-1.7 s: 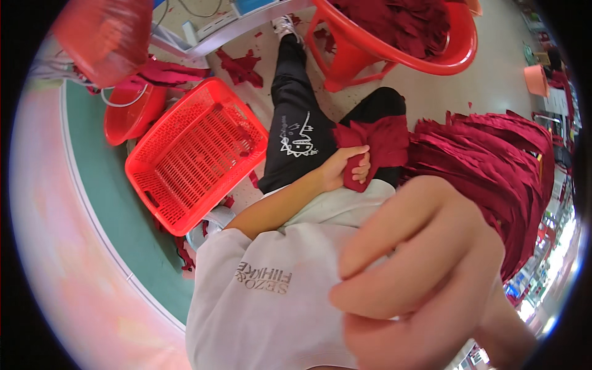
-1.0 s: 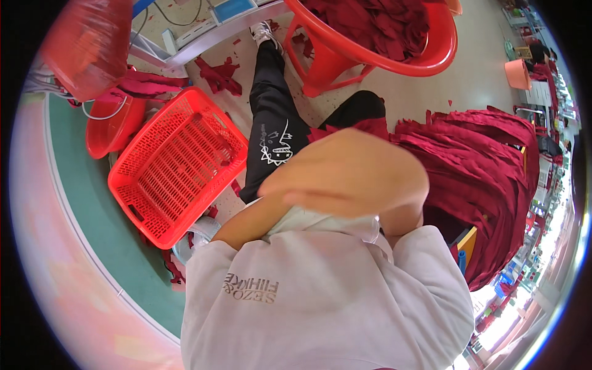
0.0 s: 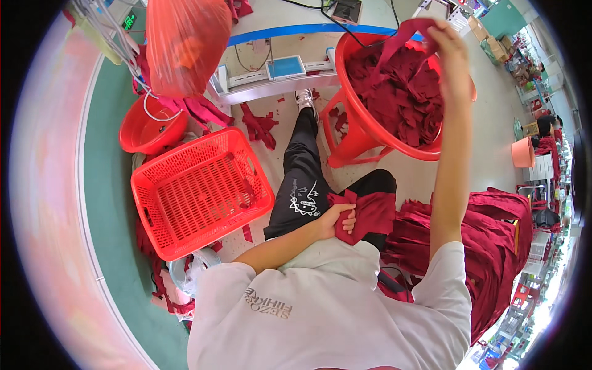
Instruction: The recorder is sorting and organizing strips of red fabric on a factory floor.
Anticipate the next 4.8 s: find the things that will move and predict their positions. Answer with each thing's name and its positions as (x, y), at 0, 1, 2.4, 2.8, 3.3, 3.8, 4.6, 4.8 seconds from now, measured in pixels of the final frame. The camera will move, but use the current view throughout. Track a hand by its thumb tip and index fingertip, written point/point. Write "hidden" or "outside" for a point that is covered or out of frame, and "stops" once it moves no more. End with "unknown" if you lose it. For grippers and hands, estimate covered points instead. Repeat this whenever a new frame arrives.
bundle of red fabric strips: (366, 213) (363, 208) (344, 204) (345, 204) (346, 205) (343, 203) (358, 203) (357, 203)
long red fabric strip: (407, 33) (412, 197) (395, 179) (394, 179) (396, 182) (396, 183) (411, 240) (394, 228)
left hand: (354, 206)/(346, 216) (344, 192)/(343, 204) (332, 180)/(352, 186) (336, 181)/(352, 192) (345, 187)/(353, 194) (335, 180)/(350, 189) (303, 165)/(306, 179) (301, 166)/(303, 179)
right hand: (429, 30)/(423, 21) (374, 243)/(374, 235) (344, 196)/(343, 202) (343, 201)/(342, 208) (349, 203)/(347, 210) (346, 208)/(347, 210) (384, 273)/(386, 269) (372, 276)/(370, 270)

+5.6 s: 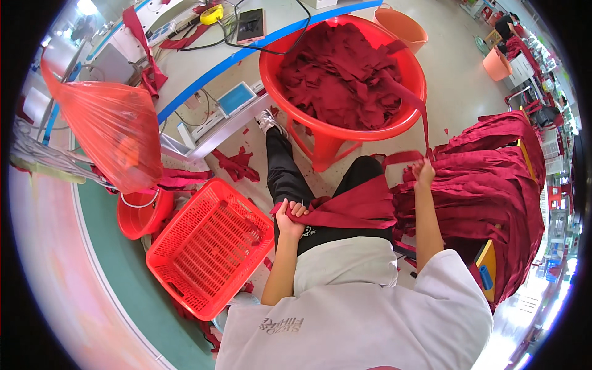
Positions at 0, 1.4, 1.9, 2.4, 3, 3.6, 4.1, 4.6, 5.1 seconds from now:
long red fabric strip: hidden hidden (334, 53) (435, 125) (380, 147) (395, 162) (388, 171) (311, 167) (339, 177)
left hand: (285, 199)/(289, 208) (284, 197)/(289, 205) (286, 197)/(290, 205) (287, 197)/(291, 205) (287, 196)/(292, 205) (290, 197)/(294, 205) (290, 197)/(294, 204) (274, 197)/(295, 195) (278, 193)/(295, 196)
right hand: (426, 159)/(419, 162) (356, 81)/(351, 80) (322, 43)/(314, 41) (392, 29)/(378, 21) (381, 164)/(383, 149) (394, 184)/(391, 184) (374, 191)/(377, 198) (295, 193)/(298, 190) (329, 197)/(331, 194)

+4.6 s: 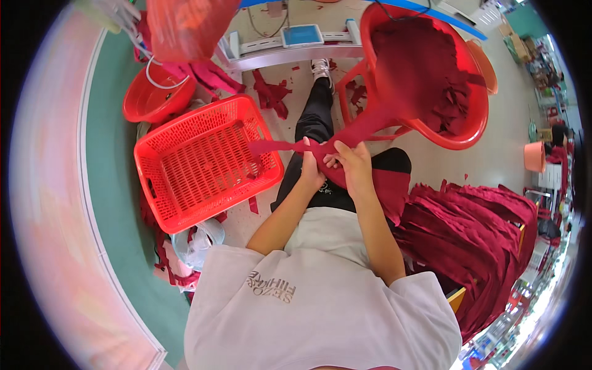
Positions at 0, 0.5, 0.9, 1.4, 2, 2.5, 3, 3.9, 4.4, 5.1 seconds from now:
bundle of red fabric strips: (375, 183) (373, 181) (357, 182) (358, 189) (355, 184) (351, 181) (351, 178) (376, 187) (368, 188) (369, 187)
long red fabric strip: (361, 129) (378, 153) (382, 152) (396, 151) (389, 138) (399, 162) (397, 162) (422, 237) (424, 176) (435, 187)
left hand: (305, 138)/(327, 147) (312, 136)/(328, 147) (336, 142)/(336, 161) (341, 147)/(338, 165) (339, 148)/(352, 158) (340, 143)/(347, 148) (337, 142)/(346, 151) (323, 147)/(322, 160) (306, 141)/(305, 153) (308, 141)/(308, 152)
right hand: (339, 143)/(340, 143) (358, 166)/(360, 165) (358, 177)/(362, 177) (344, 177)/(360, 178) (359, 145)/(351, 145) (357, 173)/(355, 180) (352, 176)/(353, 181) (385, 267)/(390, 268) (433, 182)/(444, 177) (419, 199)/(413, 203)

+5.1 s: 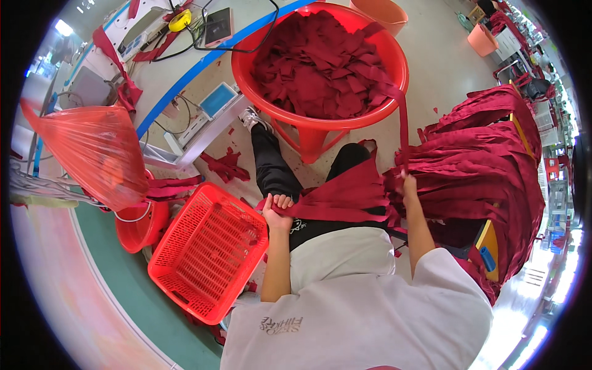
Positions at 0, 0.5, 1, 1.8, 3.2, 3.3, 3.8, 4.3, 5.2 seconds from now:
bundle of red fabric strips: (344, 196) (344, 196) (342, 196) (343, 195) (342, 196) (342, 197) (330, 203) (342, 197) (324, 201)
long red fabric strip: (404, 153) (391, 196) (425, 159) (395, 146) hidden hidden hidden hidden hidden
long red fabric strip: hidden hidden hidden hidden (367, 89) (367, 89) (346, 120) (347, 131) (346, 148)
left hand: (269, 193)/(275, 203) (270, 193)/(276, 203) (270, 193)/(276, 202) (271, 193)/(277, 202) (272, 192)/(277, 201) (272, 191)/(277, 200) (272, 192)/(277, 201) (274, 191)/(279, 199) (274, 181)/(281, 196)
right hand: (401, 171)/(398, 177) (385, 204)/(383, 205) (452, 132)/(453, 131) (385, 83)/(385, 74) (369, 108)/(365, 100) (368, 109)/(366, 98) (340, 196)/(332, 193) (390, 160)/(391, 143) (347, 200)/(338, 194)

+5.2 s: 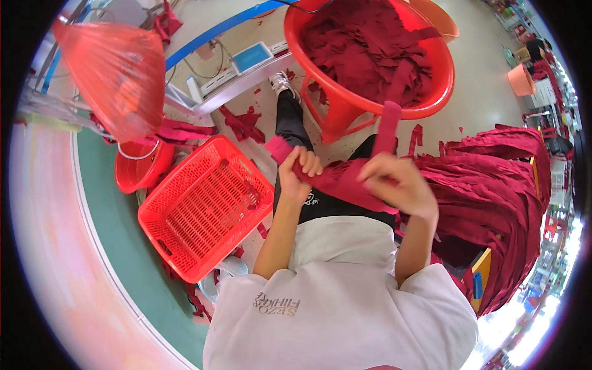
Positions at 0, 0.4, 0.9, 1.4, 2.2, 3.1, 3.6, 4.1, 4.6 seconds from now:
bundle of red fabric strips: (344, 181) (342, 191) (349, 191) (354, 193) (350, 194) (346, 177) (350, 179) (354, 178) (354, 177)
long red fabric strip: (388, 131) (369, 114) (373, 128) (382, 130) (384, 136) (428, 164) hidden hidden hidden
left hand: (297, 148)/(302, 164) (303, 164)/(338, 170) (320, 160)/(339, 161) (309, 159)/(340, 156) (334, 163)/(340, 167) (256, 154)/(262, 165) (273, 162)/(277, 169) stops
right hand: (375, 183)/(368, 175) (331, 156)/(326, 144) (353, 169)/(351, 162) (351, 176)/(351, 174) (344, 178)/(346, 179) (400, 235)/(402, 231) (404, 151)/(401, 152) unknown

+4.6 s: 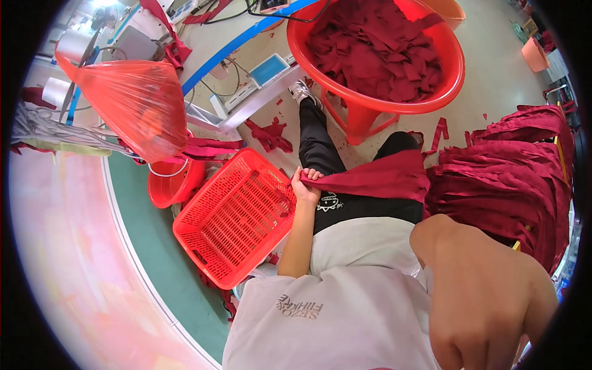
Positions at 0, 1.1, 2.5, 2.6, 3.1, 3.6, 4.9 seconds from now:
bundle of red fabric strips: (379, 178) (374, 179) (374, 183) (376, 184) (374, 188) stops

